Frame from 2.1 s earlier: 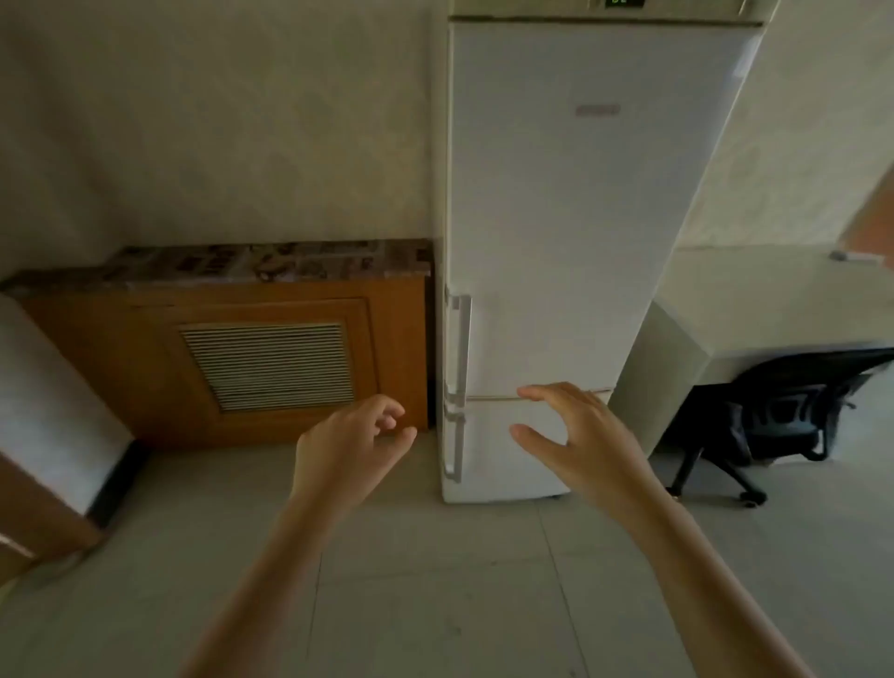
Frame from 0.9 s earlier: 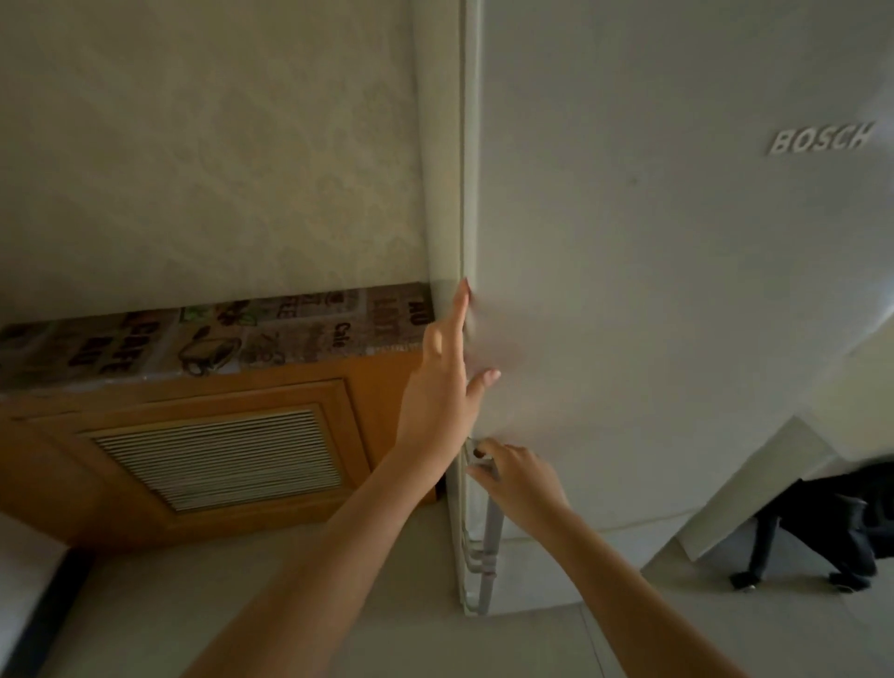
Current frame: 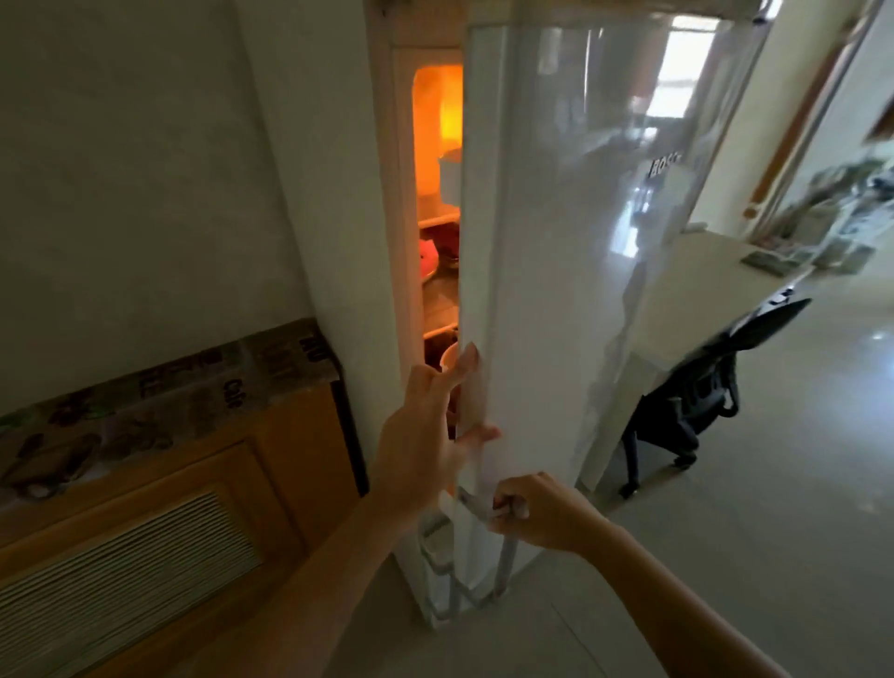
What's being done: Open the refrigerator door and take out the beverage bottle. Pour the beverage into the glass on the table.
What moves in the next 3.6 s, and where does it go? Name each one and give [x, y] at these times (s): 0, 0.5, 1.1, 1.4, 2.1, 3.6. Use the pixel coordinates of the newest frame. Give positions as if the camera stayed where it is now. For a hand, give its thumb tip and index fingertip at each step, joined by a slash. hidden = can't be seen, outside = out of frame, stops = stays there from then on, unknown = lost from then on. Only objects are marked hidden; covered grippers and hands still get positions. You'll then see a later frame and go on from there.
white refrigerator upper door: [573, 308] [700, 357] [794, 342] [800, 339] [788, 377] [788, 377]
left hand: [502, 429]/[465, 343] [818, 580]/[814, 473] outside outside outside/[879, 332] outside
right hand: [489, 522]/[499, 516] [694, 618]/[708, 547] outside outside outside outside

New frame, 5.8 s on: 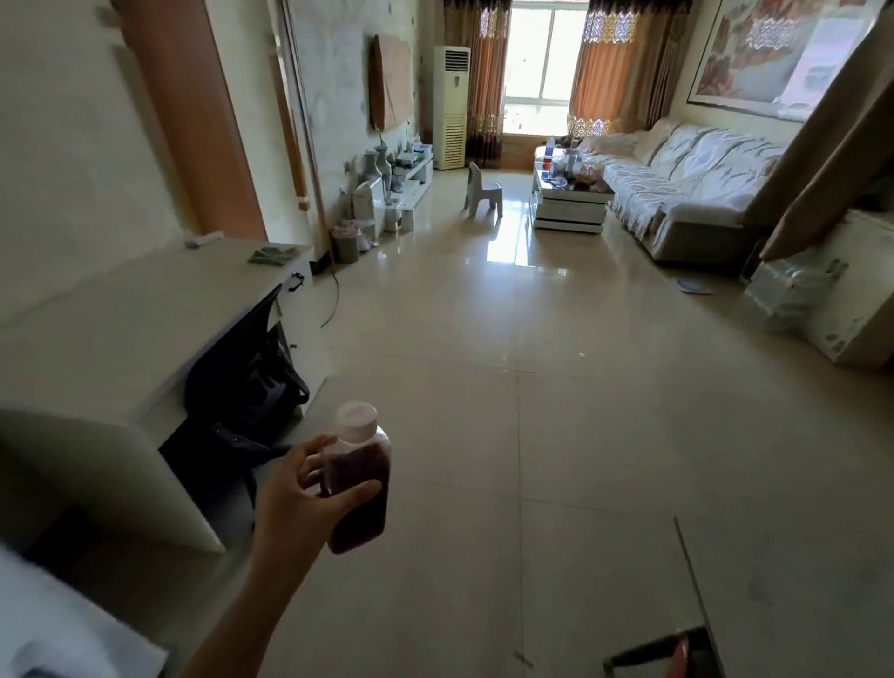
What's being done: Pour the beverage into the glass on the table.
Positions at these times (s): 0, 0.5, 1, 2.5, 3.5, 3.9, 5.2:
clear bottle of dark red beverage: [356, 481] [293, 431] [211, 339] [127, 305] [145, 267] [139, 266] [148, 294]
white bottle cap: [356, 419] [282, 376] [195, 300] [113, 279] [126, 225] [126, 221] [158, 228]
small clear drinking glass: hidden hidden [388, 342] [170, 298] [179, 305] stops
left hand: [378, 497]/[338, 445] [315, 434]/[275, 400] [232, 338]/[194, 318] [142, 300]/[110, 293] [151, 258]/[135, 250] [140, 258]/[131, 249] [155, 284]/[141, 282]

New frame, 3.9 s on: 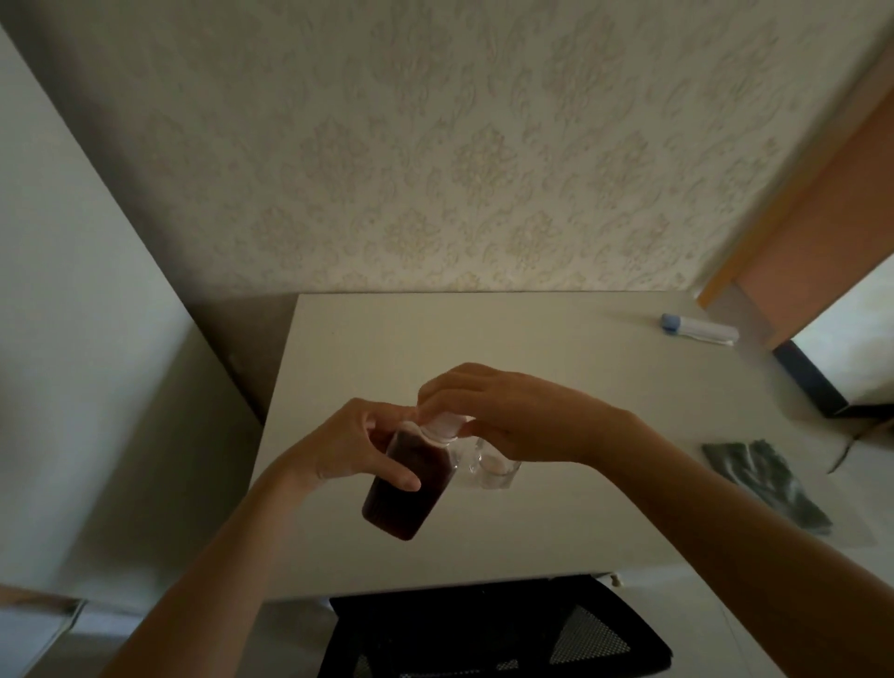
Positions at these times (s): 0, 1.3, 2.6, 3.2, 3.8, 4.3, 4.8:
clear bottle of dark red beverage: [412, 478] [441, 461] [456, 467] [478, 464] [446, 492] [412, 442] [385, 405]
white bottle cap: [444, 424] [557, 394] [561, 411] [521, 406] [489, 404] [432, 396] [377, 388]
left hand: [419, 477]/[434, 439] [455, 467]/[457, 431] [484, 469]/[475, 420] [501, 470]/[489, 415] [463, 483]/[475, 424] [456, 429]/[428, 370] [417, 412]/[392, 361]
right hand: [456, 430]/[417, 415] [555, 411]/[543, 378] [558, 428]/[546, 392] [528, 411]/[497, 375] [461, 411]/[463, 381] [450, 341]/[459, 364] [409, 329]/[441, 366]

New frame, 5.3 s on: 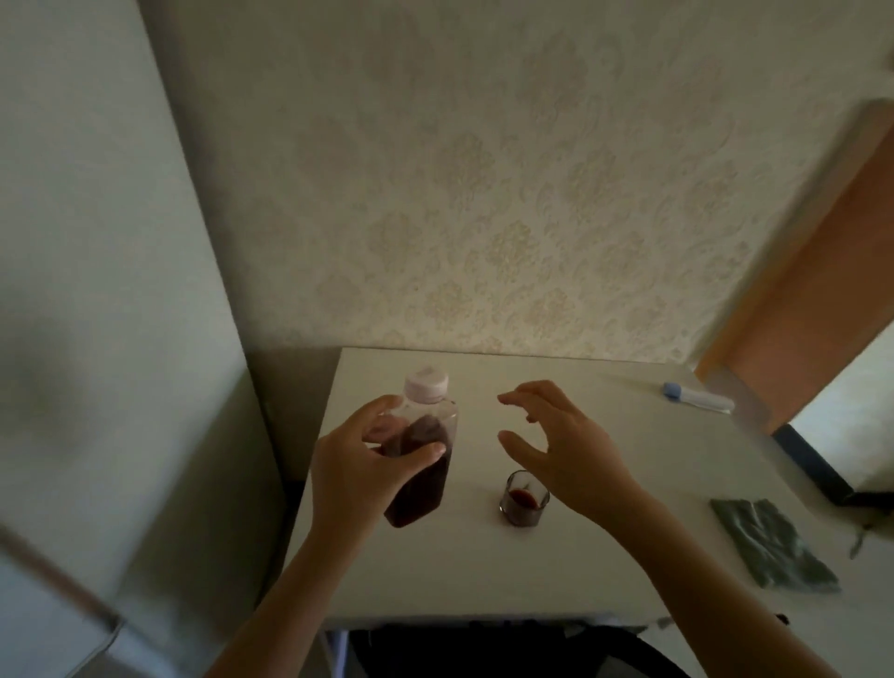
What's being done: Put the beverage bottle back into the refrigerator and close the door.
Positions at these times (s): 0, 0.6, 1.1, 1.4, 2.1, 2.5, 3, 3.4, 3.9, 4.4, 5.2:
clear bottle of dark red beverage: [418, 454] outside hidden hidden hidden hidden hidden hidden hidden hidden hidden
white bottle cap: [427, 384] outside hidden hidden hidden hidden hidden outside hidden outside hidden
left hand: [439, 446]/[398, 399] outside unknown
right hand: [495, 432]/[495, 389] outside unknown

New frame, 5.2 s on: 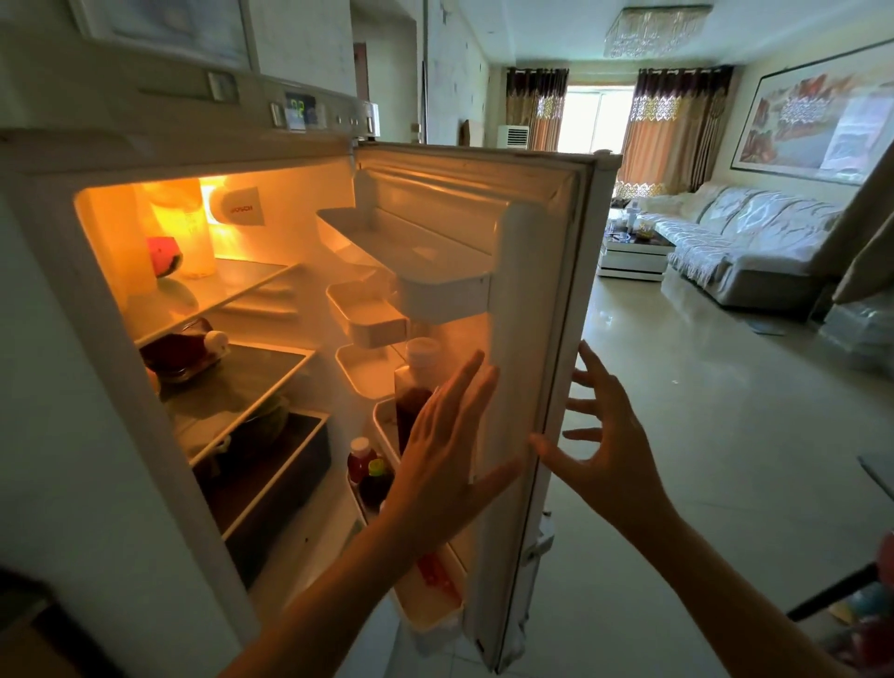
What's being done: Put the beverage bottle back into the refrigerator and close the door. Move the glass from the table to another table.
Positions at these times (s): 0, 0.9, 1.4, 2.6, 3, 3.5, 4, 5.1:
white refrigerator upper door: [461, 363] [318, 379] [284, 377] [380, 346] stops
left hand: [530, 458]/[493, 363] [232, 383]/[186, 318] [134, 373]/[72, 318] [543, 323]/[531, 311] [510, 306]/[503, 300] [476, 281]/[469, 278] [420, 301]/[412, 301] [462, 296]/[455, 301]
right hand: [520, 440]/[580, 343] [320, 576]/[324, 472] [259, 588]/[238, 491] [619, 340]/[611, 325] [585, 297]/[579, 287] [524, 263]/[518, 259] [438, 280]/[427, 277] [432, 302]/[412, 302]

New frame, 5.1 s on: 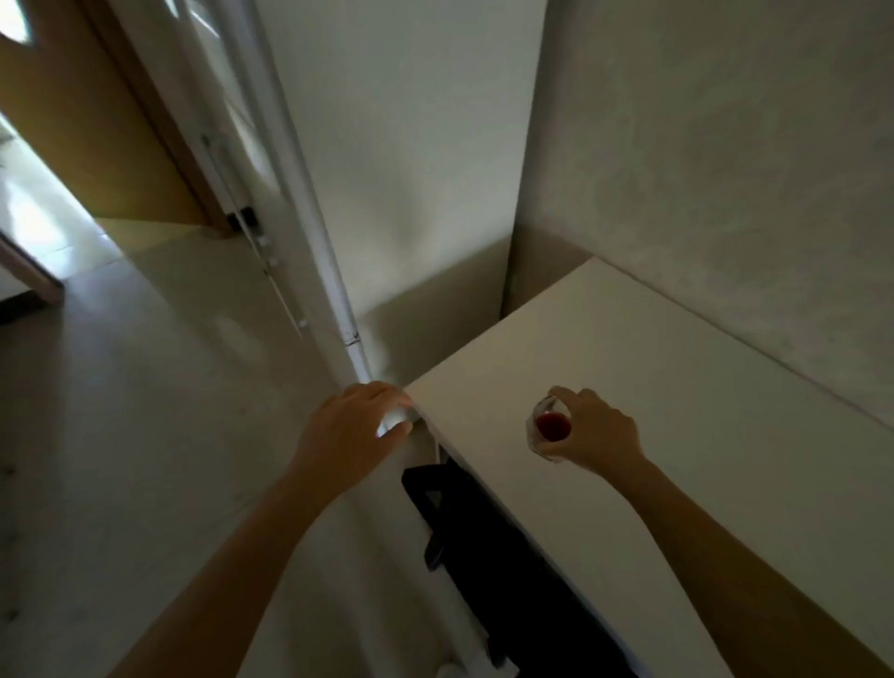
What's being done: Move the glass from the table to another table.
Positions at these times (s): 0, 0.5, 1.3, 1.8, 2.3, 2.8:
small clear drinking glass: [550, 426] [188, 439] outside outside outside outside
left hand: [404, 425]/[408, 407] outside outside outside outside outside
right hand: [532, 444]/[548, 394] [151, 482]/[160, 411] outside outside outside outside

